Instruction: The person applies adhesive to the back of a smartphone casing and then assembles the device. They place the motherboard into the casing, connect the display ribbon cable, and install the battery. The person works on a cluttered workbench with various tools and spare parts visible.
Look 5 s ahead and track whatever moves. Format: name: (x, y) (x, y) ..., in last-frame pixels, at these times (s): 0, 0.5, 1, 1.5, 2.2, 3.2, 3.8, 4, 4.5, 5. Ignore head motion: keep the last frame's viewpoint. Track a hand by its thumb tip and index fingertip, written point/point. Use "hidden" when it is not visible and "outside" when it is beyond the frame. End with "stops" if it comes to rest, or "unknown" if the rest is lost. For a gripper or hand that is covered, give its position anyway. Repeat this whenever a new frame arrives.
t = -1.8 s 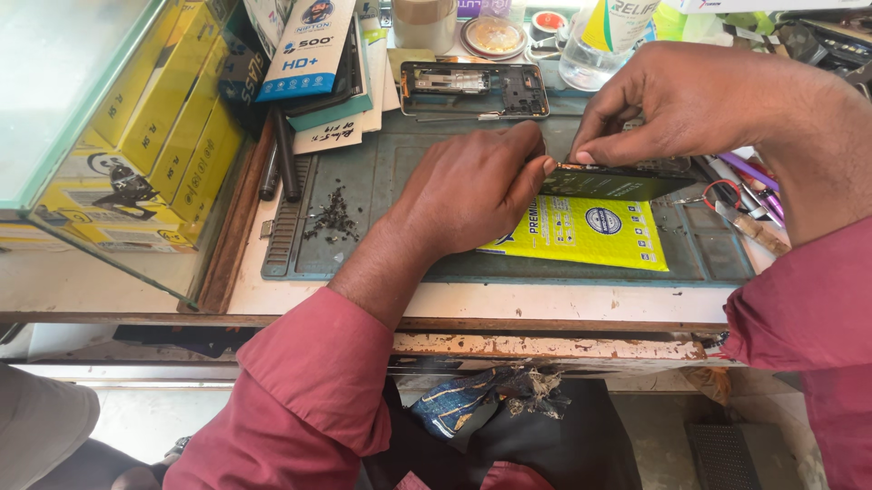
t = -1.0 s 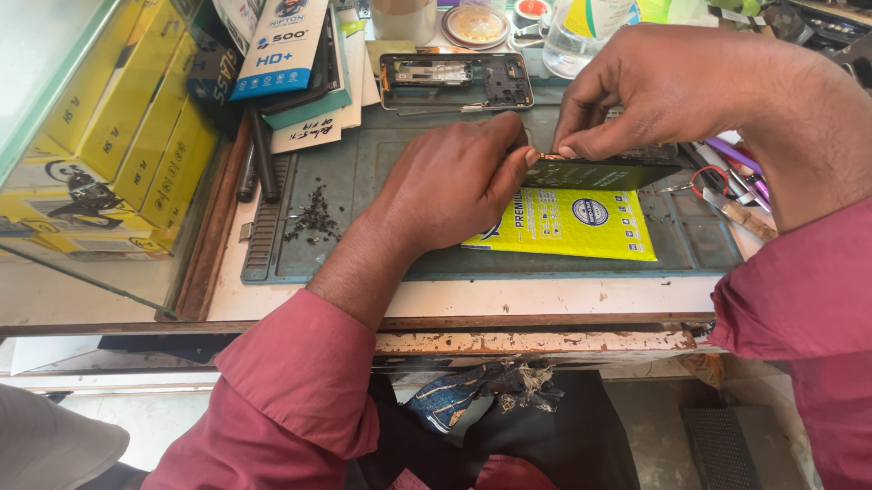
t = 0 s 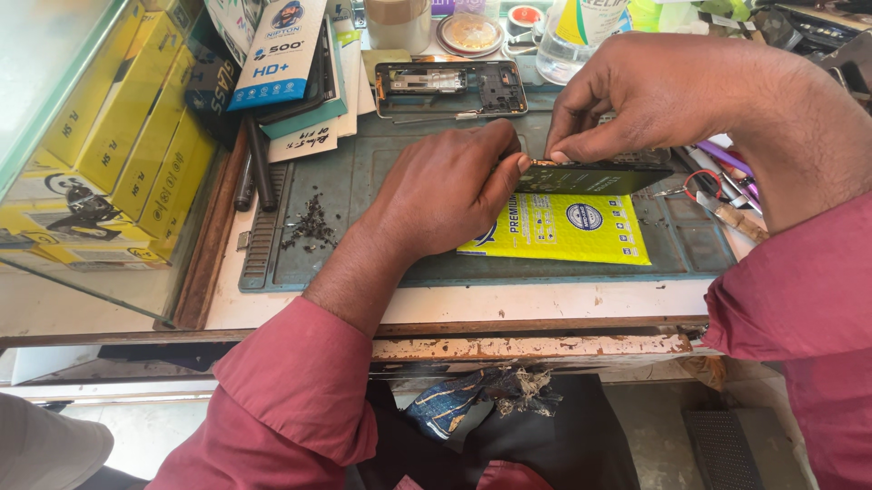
opened smartphone with exposed battery and motherboard: (578, 178) (577, 179) (579, 179) (577, 178) (579, 177) (580, 177) (577, 179) (579, 179) (560, 208) (556, 223)
left hand: (522, 160)/(503, 160) (522, 159)/(504, 159) (523, 159)/(504, 159) (522, 158)/(503, 158) (524, 158)/(505, 160) (523, 157)/(504, 157) (523, 159)/(504, 157) (523, 163)/(507, 157) (518, 239)/(508, 203) (511, 264)/(508, 160)
right hand: (557, 164)/(562, 155) (557, 165)/(561, 156) (560, 166)/(562, 156) (558, 164)/(559, 153) (555, 162)/(556, 152) (555, 164)/(563, 158) (554, 165)/(561, 160) (555, 168)/(563, 162) (569, 255)/(557, 205) (551, 253)/(531, 204)

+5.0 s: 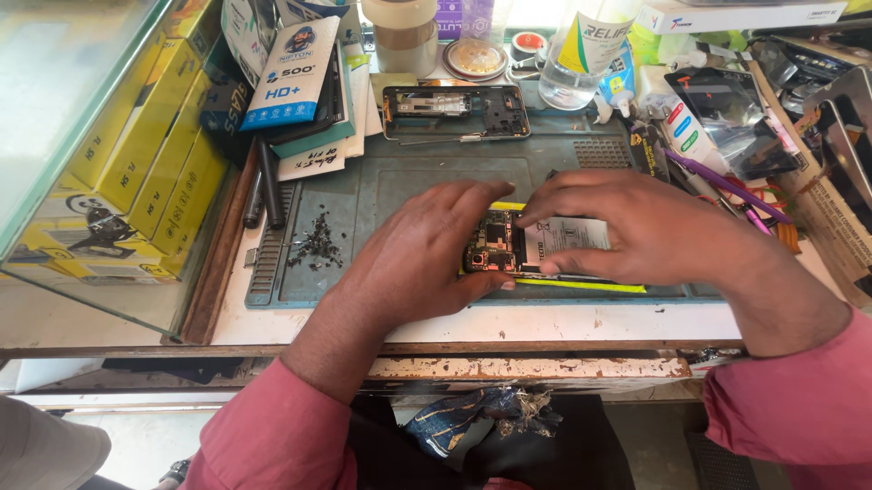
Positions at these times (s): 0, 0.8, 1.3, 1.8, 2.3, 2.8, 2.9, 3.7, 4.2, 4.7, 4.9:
left hand: (509, 284)/(507, 184) (499, 280)/(486, 196) (498, 278)/(486, 195) (499, 279)/(486, 202) (498, 287)/(487, 204) (503, 289)/(477, 201) (505, 297)/(481, 206) (510, 315)/(484, 260) (506, 304)/(485, 263) (499, 289)/(497, 244) (500, 289)/(501, 229)
right hand: (548, 274)/(528, 225) (544, 234)/(510, 220) (550, 239)/(514, 225) (541, 250)/(512, 237) (542, 251)/(516, 239) (546, 241)/(514, 225) (549, 245)/(514, 226) (567, 247)/(541, 226) (568, 255)/(541, 233) (562, 283)/(541, 236) (562, 295)/(537, 234)

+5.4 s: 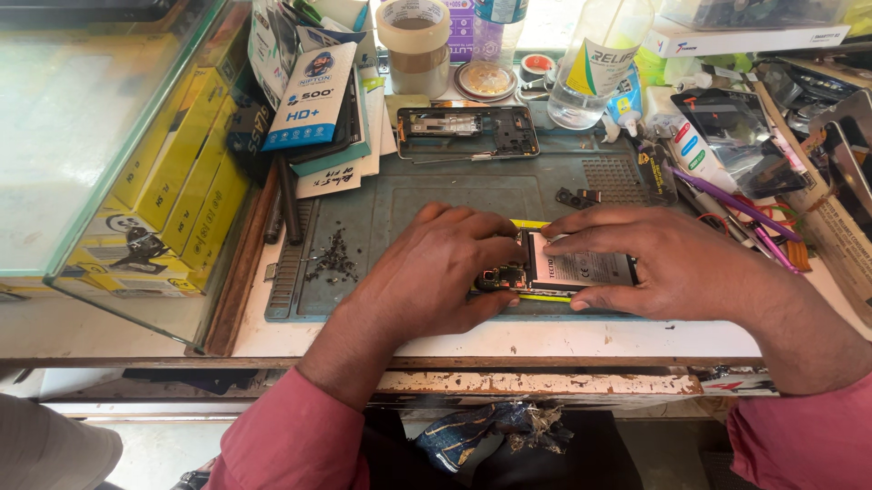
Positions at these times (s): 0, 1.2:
opened smartphone with exposed battery and motherboard: (555, 263) (559, 246)
left hand: (510, 306)/(517, 261) (521, 253)/(520, 236)
right hand: (577, 309)/(545, 252) (585, 249)/(556, 234)

